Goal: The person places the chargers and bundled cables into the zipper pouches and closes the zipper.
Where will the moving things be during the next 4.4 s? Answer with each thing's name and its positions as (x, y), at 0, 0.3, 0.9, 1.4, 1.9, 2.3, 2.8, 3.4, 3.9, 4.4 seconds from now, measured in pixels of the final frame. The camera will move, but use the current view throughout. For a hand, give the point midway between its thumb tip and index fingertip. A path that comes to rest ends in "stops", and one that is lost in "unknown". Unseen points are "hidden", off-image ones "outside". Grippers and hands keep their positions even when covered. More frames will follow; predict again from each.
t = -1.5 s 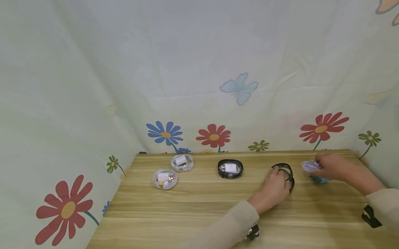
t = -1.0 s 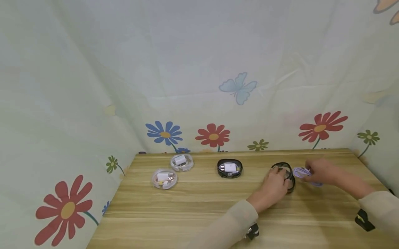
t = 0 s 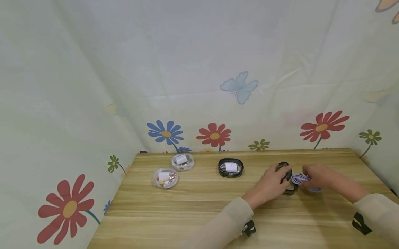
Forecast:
bundled purple cable: (302, 181) (303, 181) (299, 182) (295, 187) (292, 188) stops
right hand: (297, 180) (297, 180) (288, 176) (286, 177) (288, 183) (284, 183) (287, 183) (287, 189) (290, 192) (291, 186)

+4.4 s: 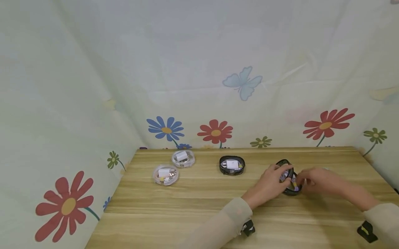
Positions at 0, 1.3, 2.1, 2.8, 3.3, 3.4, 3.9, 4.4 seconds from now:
teal wall charger: hidden (323, 174) (321, 174) (316, 172) (310, 172) (309, 173) (306, 174) (303, 175)
right hand: (293, 185) (313, 174) (312, 174) (305, 172) (299, 174) (299, 174) (295, 174) (292, 176)

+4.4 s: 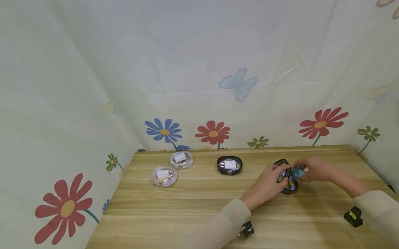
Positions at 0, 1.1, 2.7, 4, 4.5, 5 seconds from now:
teal wall charger: (299, 173) (291, 183) hidden hidden hidden (280, 180)
left hand: (283, 170) (280, 167) (291, 185) (275, 183) (272, 186) (271, 184)
right hand: (289, 174) (284, 176) (295, 168) (284, 177) (284, 179) (287, 178)

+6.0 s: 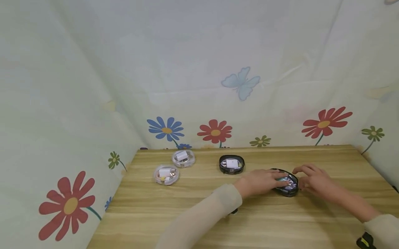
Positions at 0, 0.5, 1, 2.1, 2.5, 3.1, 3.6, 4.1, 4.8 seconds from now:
black oval zipper pouch with clear lid: (286, 183) (286, 182) (280, 175) (277, 177) (278, 177) (276, 177) (276, 177) (276, 177) (275, 174)
left hand: (276, 183) (278, 183) (270, 179) (270, 179) (272, 179) (271, 181) (268, 176) (271, 174) (271, 170)
right hand: (294, 188) (290, 193) (286, 175) (284, 179) (283, 184) (281, 174) (284, 174) (285, 181) (275, 182)

